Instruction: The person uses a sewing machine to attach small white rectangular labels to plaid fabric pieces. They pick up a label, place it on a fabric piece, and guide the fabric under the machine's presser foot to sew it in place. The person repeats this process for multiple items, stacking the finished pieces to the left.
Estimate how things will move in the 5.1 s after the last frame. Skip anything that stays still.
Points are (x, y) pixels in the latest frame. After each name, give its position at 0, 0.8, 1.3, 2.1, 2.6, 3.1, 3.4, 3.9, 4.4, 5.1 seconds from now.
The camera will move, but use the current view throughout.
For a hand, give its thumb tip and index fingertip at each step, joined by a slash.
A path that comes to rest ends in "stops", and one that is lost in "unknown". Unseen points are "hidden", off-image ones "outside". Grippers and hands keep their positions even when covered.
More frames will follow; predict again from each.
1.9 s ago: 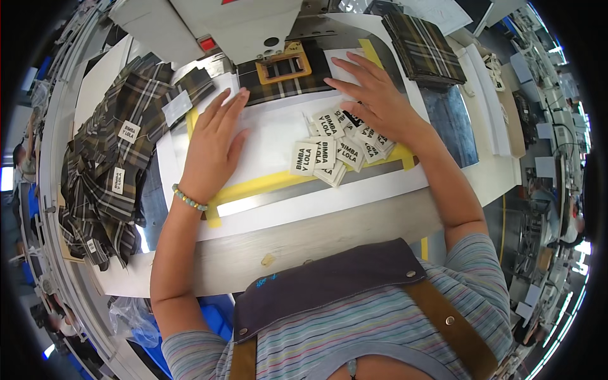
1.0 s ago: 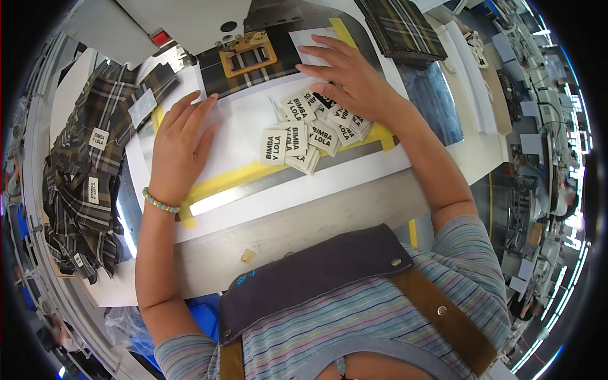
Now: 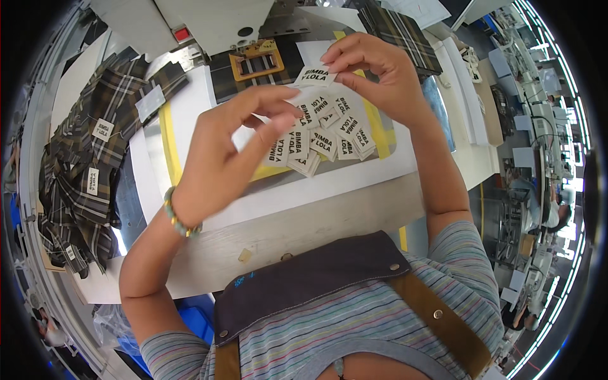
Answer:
white brand label: (314, 76) (265, 82) (252, 62) (250, 60) (250, 60) (247, 59) (250, 61) (253, 61) (252, 58) (261, 49)
left hand: (283, 120)/(294, 95) (252, 97)/(247, 86) (251, 107)/(249, 78) (254, 107)/(254, 72) (252, 102)/(248, 72) (237, 97)/(236, 73) (224, 103)/(223, 76) (223, 103)/(221, 77) (223, 100)/(221, 76) (197, 106)/(201, 83)
right hand: (336, 77)/(331, 72) (280, 79)/(278, 73) (264, 54)/(262, 52) (289, 64)/(276, 63) (289, 67)/(271, 63) (270, 77)/(248, 73) (270, 73)/(249, 73) (271, 73)/(248, 73) (269, 71)/(247, 73) (305, 55)/(287, 46)

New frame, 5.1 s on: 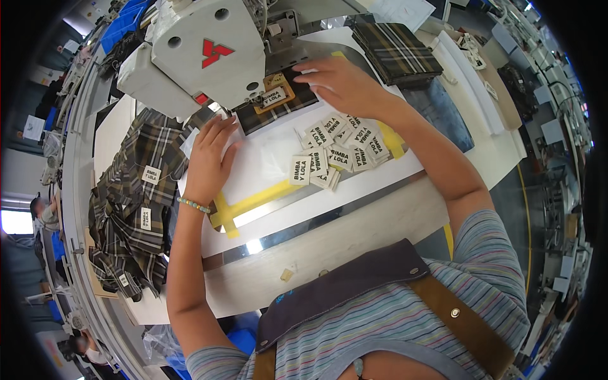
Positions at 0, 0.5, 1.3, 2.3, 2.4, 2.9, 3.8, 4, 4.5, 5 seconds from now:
plaid fabric piece: (274, 101) (274, 101) (274, 101) (274, 101) (274, 101) (265, 108) (196, 137) (202, 131) (190, 129) (194, 131)
white brand label: (273, 97) (273, 97) (273, 97) (273, 97) (273, 97) (263, 104) (198, 146) (198, 136) stops
translucent white backing sheet: hidden hidden hidden hidden hidden (273, 163) (273, 163) (273, 163) (273, 152) (276, 119)
left hand: (235, 145)/(235, 125) (253, 138)/(260, 120) (264, 134)/(266, 113) (242, 130)/(243, 112) (237, 131)/(237, 112) (241, 137)/(236, 116) (180, 170)/(174, 168) (170, 169)/(161, 152) (215, 137)/(197, 116) (289, 126)/(275, 123)
right hand: (317, 88)/(300, 83) (338, 74)/(327, 69) (341, 75)/(332, 72) (333, 86)/(324, 80) (328, 89)/(319, 84) (308, 116)/(308, 102) (320, 122)/(317, 113) (322, 128)/(321, 119) (295, 151)/(302, 140) (302, 110)/(303, 111)

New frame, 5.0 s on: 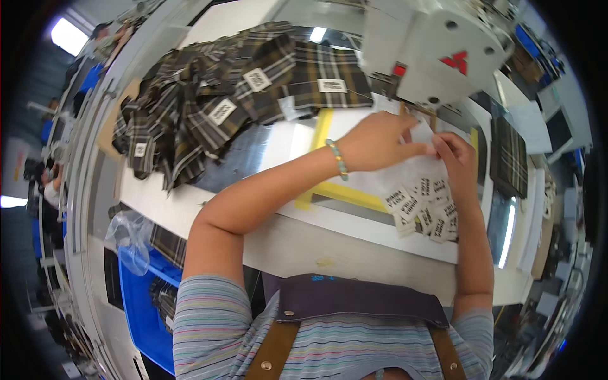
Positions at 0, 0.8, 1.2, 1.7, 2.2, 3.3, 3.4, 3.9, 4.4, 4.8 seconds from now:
translucent white backing sheet: (422, 138) (416, 145) (418, 143) (428, 125) (419, 122) (414, 120) (413, 119) stops
plaid fabric piece: (510, 157) (510, 157) (510, 157) (510, 157) (510, 157) (510, 157) (510, 157) (510, 157) (508, 150) (493, 140)
left hand: (419, 148)/(405, 135) (395, 149)/(399, 141) (386, 142)/(397, 136) (393, 149)/(399, 124) (398, 159)/(399, 122) (405, 156)/(405, 117) (405, 156)/(407, 116) (394, 175)/(402, 137) (405, 201)/(428, 178) (437, 176)/(468, 156)
right hand: (430, 143)/(428, 143) (423, 144)/(420, 142) (430, 156)/(430, 152) (446, 135)/(447, 131) (430, 142)/(430, 139) (415, 159)/(416, 135) (416, 159)/(416, 136) (493, 170)/(497, 159) (506, 169)/(507, 167) (470, 150)/(468, 146)

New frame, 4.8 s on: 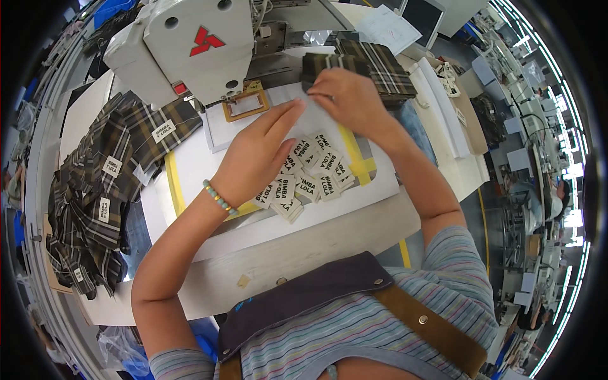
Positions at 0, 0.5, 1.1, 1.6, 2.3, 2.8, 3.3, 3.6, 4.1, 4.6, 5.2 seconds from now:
plaid fabric piece: (334, 72) (300, 95) (304, 104) (304, 99) (297, 100) (270, 104) (299, 95) (290, 100) (271, 99) (253, 108) (252, 108)
plaid fabric piece: (337, 69) (301, 92) (338, 48) (367, 62) (378, 70) stops
left hand: (291, 143)/(306, 105) (273, 127)/(278, 122) (274, 126)/(277, 119) (272, 134)/(273, 131) (260, 146)/(268, 137) (230, 148)/(235, 142) (263, 142)/(271, 131) (250, 143)/(257, 134) (234, 144)/(240, 137) (222, 152)/(226, 141) (235, 167)/(232, 140)
right hand: (316, 96)/(314, 93) (334, 122)/(332, 117) (380, 36)/(381, 34) (389, 86)/(383, 79) (341, 124)/(338, 120) (308, 117)/(306, 114) (344, 114)/(344, 111) (333, 120)/(334, 118) (316, 117)/(312, 113) (302, 127)/(294, 114) (305, 120)/(296, 103)

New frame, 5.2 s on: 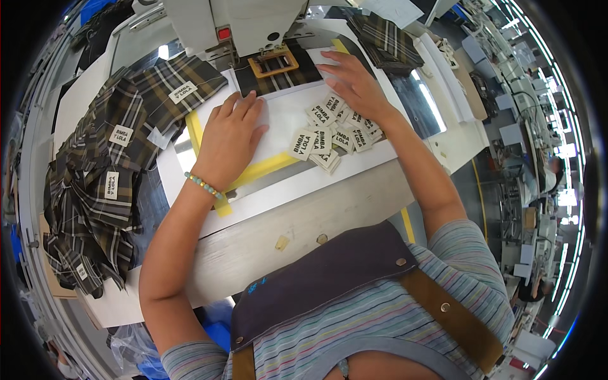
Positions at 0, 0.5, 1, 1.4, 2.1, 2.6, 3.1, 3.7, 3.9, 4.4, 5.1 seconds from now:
white brand label: hidden hidden hidden hidden hidden hidden (336, 93) (289, 81) (297, 85) (295, 95) (271, 71)
left hand: (261, 127)/(257, 99) (256, 125)/(255, 98) (246, 126)/(247, 102) (240, 121)/(243, 103) (187, 107)/(177, 86) (221, 96)/(209, 80) (297, 117)/(295, 99) (292, 88)/(288, 87) (297, 91)/(292, 84) (285, 91)/(284, 98) (258, 92)/(260, 80)
right hand: (330, 82)/(319, 67) (324, 90)/(311, 77) (326, 99)/(311, 79) (332, 95)/(316, 78) (342, 77)/(327, 67) (354, 94)/(344, 81) (341, 89)/(342, 84) (311, 84)/(308, 81) (307, 92)/(307, 92) (305, 92)/(304, 91) (277, 64)/(277, 65)

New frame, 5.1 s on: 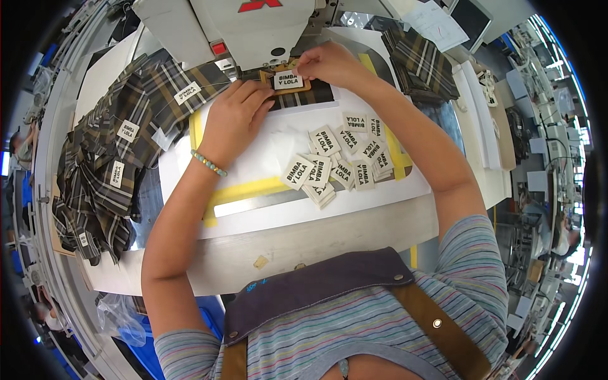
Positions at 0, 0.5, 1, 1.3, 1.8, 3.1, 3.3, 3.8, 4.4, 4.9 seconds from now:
left hand: (267, 104)/(270, 92) (274, 113)/(277, 87) (277, 114)/(275, 89) (278, 115)/(275, 86) (273, 110)/(277, 89) (253, 112)/(253, 90) (253, 112)/(253, 90) (253, 112)/(252, 89) (227, 121)/(235, 101) (260, 117)/(273, 95)
right hand: (294, 73)/(296, 73) (291, 75)/(292, 72) (306, 80)/(296, 75) (308, 83)/(297, 77) (299, 88)/(286, 80) (300, 90)/(278, 89) (300, 90)/(277, 89) (297, 86)/(277, 86) (342, 64)/(326, 55) (356, 59)/(343, 52)

